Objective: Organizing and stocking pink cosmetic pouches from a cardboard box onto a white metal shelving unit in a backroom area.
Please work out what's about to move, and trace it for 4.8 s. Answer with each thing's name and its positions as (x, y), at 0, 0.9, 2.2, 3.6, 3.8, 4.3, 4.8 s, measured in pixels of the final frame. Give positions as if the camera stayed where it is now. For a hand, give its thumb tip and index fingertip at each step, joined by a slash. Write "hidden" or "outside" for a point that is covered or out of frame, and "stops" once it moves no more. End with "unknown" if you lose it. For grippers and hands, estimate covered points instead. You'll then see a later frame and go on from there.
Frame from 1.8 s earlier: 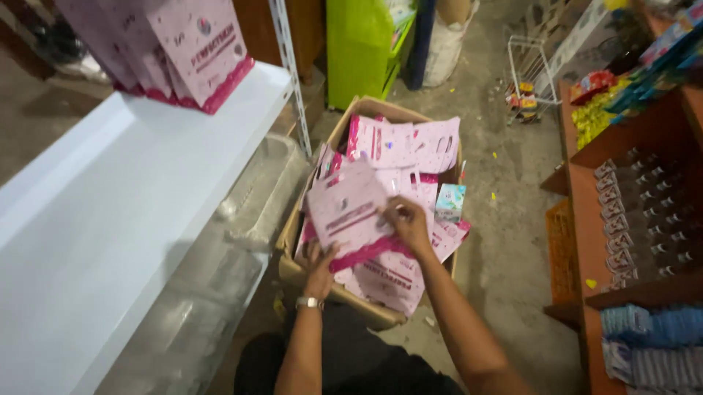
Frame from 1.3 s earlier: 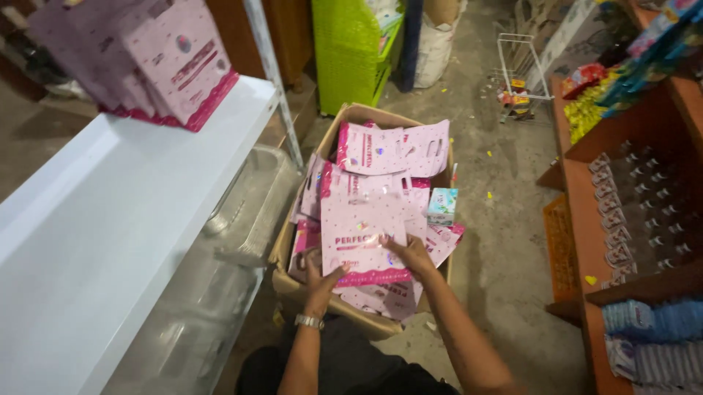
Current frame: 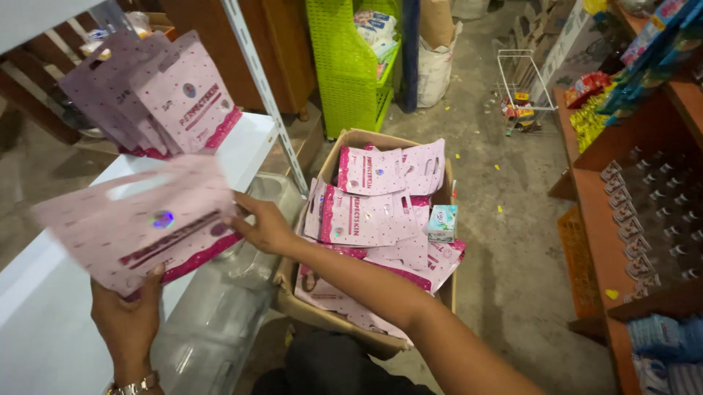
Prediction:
pink Perfectskin pouch: (148, 225) (120, 192) (206, 101) (207, 96) (209, 96) (215, 95) (215, 95)
left hand: (162, 266)/(123, 253) (128, 249)/(100, 254) (221, 174)/(213, 158) (228, 171)/(215, 158) (226, 168)/(212, 152) (225, 169)/(214, 153) (281, 205)/(274, 187)
right hand: (226, 221)/(222, 201) (199, 189)/(205, 185) (232, 157)/(231, 140) (233, 160)/(234, 142) (235, 161)/(236, 141) (236, 163)/(238, 147) (335, 196)/(334, 172)

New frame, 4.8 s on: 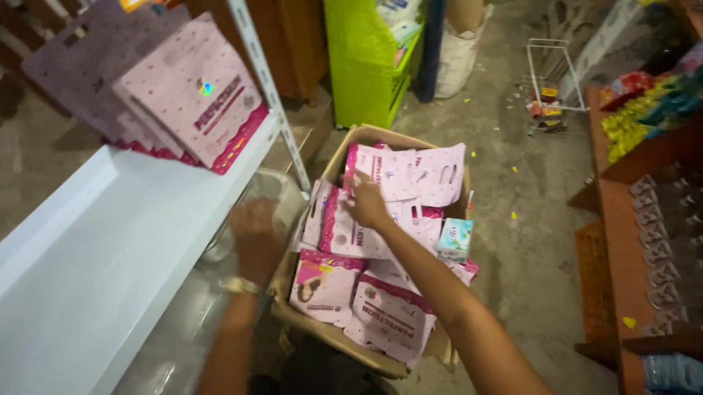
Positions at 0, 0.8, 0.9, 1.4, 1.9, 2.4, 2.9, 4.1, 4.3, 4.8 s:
pink Perfectskin pouch: (382, 172) (385, 178) (383, 219) (362, 267) (224, 274) outside outside outside outside outside
left hand: (280, 217)/(271, 197) (352, 265)/(359, 264) (346, 262)/(367, 265) (327, 276)/(337, 264) (183, 291)/(138, 294) (105, 322)/(56, 318) (57, 347)/(11, 346) (66, 211)/(46, 209) (59, 208)/(29, 193) (62, 207)/(31, 196)
right hand: (342, 202)/(343, 174) (400, 201)/(389, 190) (399, 211)/(387, 200) (395, 252)/(400, 223) (282, 271)/(286, 245) (99, 269)/(102, 232) (133, 258)/(110, 223) (92, 206)/(98, 158) stops

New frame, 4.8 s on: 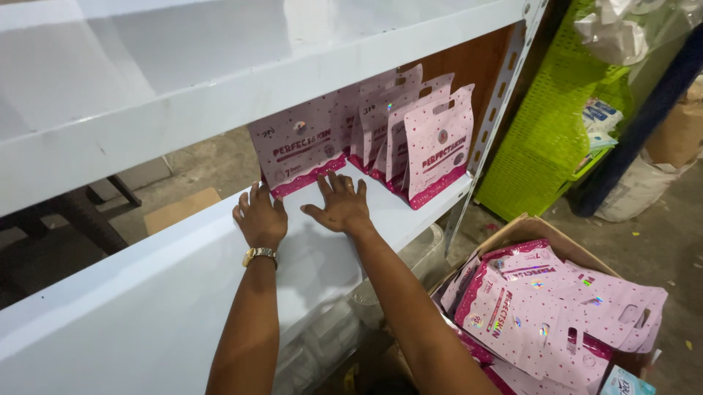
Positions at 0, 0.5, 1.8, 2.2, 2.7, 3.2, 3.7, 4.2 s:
pink Perfectskin pouch: (299, 143) (298, 146) (307, 118) stops
pink Perfectskin pouch: (518, 318) (518, 318) (534, 331) (551, 366) (544, 394) outside outside (539, 390)
left hand: (279, 201)/(265, 185) (282, 202)/(268, 188) (485, 339)/(484, 307) (428, 360)/(457, 372) outside/(470, 385) outside (464, 393)/(464, 385) (457, 382)/(461, 380)
right hand: (303, 210)/(322, 173) (302, 211)/(325, 176) (504, 366)/(506, 339) (549, 385)/(544, 376) outside outside outside outside

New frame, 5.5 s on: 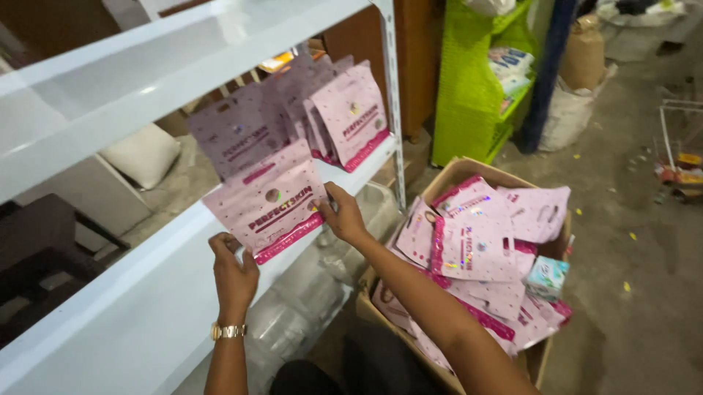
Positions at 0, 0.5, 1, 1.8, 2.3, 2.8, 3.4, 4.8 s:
pink Perfectskin pouch: (272, 203) (266, 189) (258, 164) (255, 148) stops
pink Perfectskin pouch: (475, 248) (475, 248) (475, 248) (475, 248) (475, 248) (475, 248) (475, 248) (429, 274)
left hand: (252, 248)/(234, 237) (249, 240)/(240, 239) (248, 212)/(238, 205) (252, 205)/(232, 182) (253, 207)/(230, 179) (251, 209)/(235, 192) (306, 225)/(301, 236) (393, 275)/(410, 270)
right hand: (315, 200)/(321, 193) (304, 203)/(300, 197) (274, 200)/(284, 176) (270, 193)/(279, 165) (268, 196)/(279, 167) (269, 202)/(279, 171) (335, 239)/(327, 222) (459, 252)/(466, 239)

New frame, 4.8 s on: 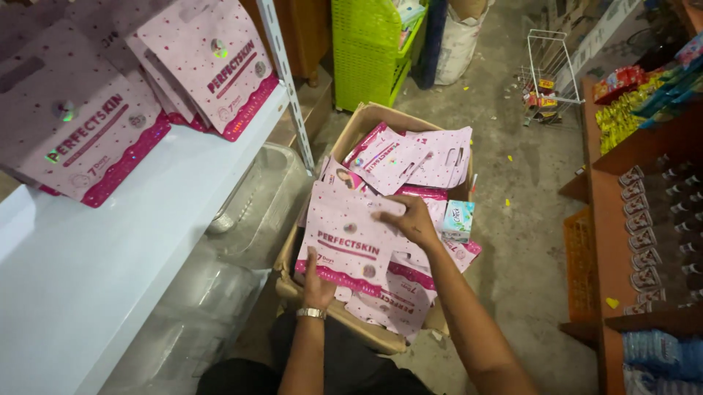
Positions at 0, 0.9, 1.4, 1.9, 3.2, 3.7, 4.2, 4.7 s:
pink Perfectskin pouch: (349, 236) (341, 225) (344, 227) (334, 224) (351, 228) (347, 216) (181, 191) (78, 216)
left hand: (310, 249)/(329, 238) (331, 265)/(328, 268) (329, 263)/(326, 268) (311, 261)/(310, 258) unknown
right hand: (377, 216)/(383, 200) (381, 257)/(385, 256) (377, 264)/(389, 269) (362, 269)/(367, 263) (379, 259)/(379, 255) (379, 253)/(382, 242) (269, 204)/(270, 190) (164, 199)/(165, 188)

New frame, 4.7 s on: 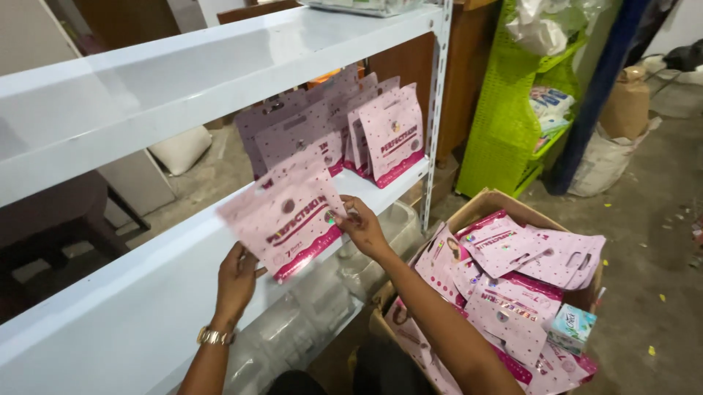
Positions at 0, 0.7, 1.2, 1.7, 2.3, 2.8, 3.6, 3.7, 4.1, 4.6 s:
pink Perfectskin pouch: (286, 216) (310, 173) (313, 159) (318, 156) (322, 168) stops
pink Perfectskin pouch: (513, 315) (513, 315) (513, 315) (513, 315) (513, 315) (503, 308) outside outside (452, 307) (468, 304)
left hand: (254, 254)/(259, 247) (294, 226)/(288, 218) (295, 200)/(290, 196) (299, 201)/(293, 189) (380, 255)/(374, 254) (450, 319)/(448, 322) (451, 336)/(458, 340) (447, 333)/(455, 334) (407, 308)/(422, 306) (424, 317)/(421, 311)
right hand: (336, 220)/(339, 213) (323, 220)/(328, 192) (319, 213)/(330, 176) (318, 213)/(332, 177) (405, 266)/(411, 240) (517, 342)/(543, 336) (499, 320)/(494, 323) (501, 313)/(494, 314) (504, 341)/(476, 327) (488, 341)/(509, 329)

